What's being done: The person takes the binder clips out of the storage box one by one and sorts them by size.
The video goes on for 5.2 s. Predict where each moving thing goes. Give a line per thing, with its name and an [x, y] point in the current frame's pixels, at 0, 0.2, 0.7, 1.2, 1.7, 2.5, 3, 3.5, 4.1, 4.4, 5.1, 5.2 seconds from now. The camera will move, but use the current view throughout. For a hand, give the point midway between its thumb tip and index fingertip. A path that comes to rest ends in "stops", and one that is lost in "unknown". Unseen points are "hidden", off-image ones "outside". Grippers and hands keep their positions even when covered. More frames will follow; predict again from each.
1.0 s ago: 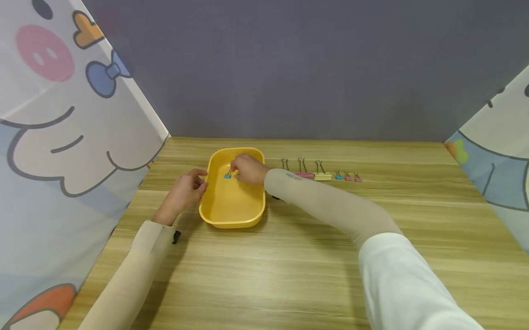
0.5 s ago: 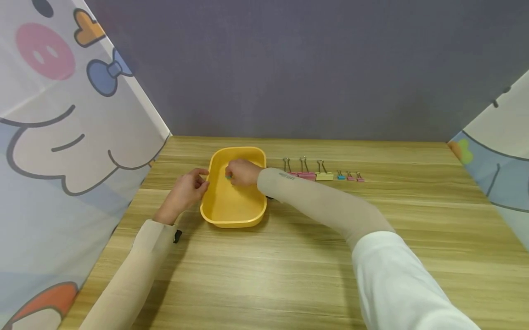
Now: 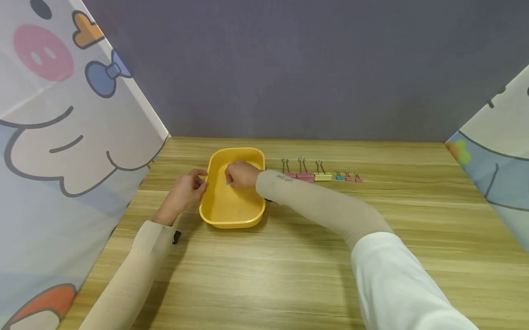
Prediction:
small light blue binder clip: [227, 184] [227, 185] [230, 180] [242, 170] [268, 172] [302, 195] stops
right hand: [227, 186] [227, 187] [230, 183] [243, 174] [269, 176] [304, 197] [305, 201] [302, 187] [288, 175] [271, 162] [244, 162] [242, 165]

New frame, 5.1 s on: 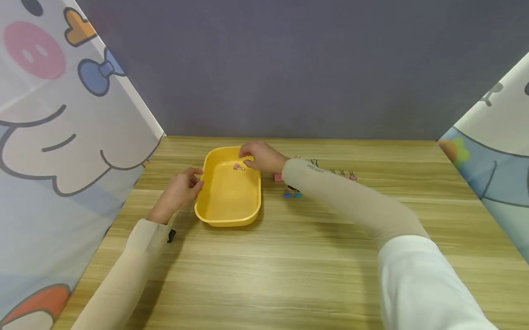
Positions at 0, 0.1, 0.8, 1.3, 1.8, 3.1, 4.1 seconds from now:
small pink binder clip: [237, 167] [237, 167] [234, 167] [233, 170] [232, 173] [241, 172] [300, 188]
right hand: [239, 161] [237, 164] [233, 169] [229, 179] [228, 181] [238, 176] [300, 193]

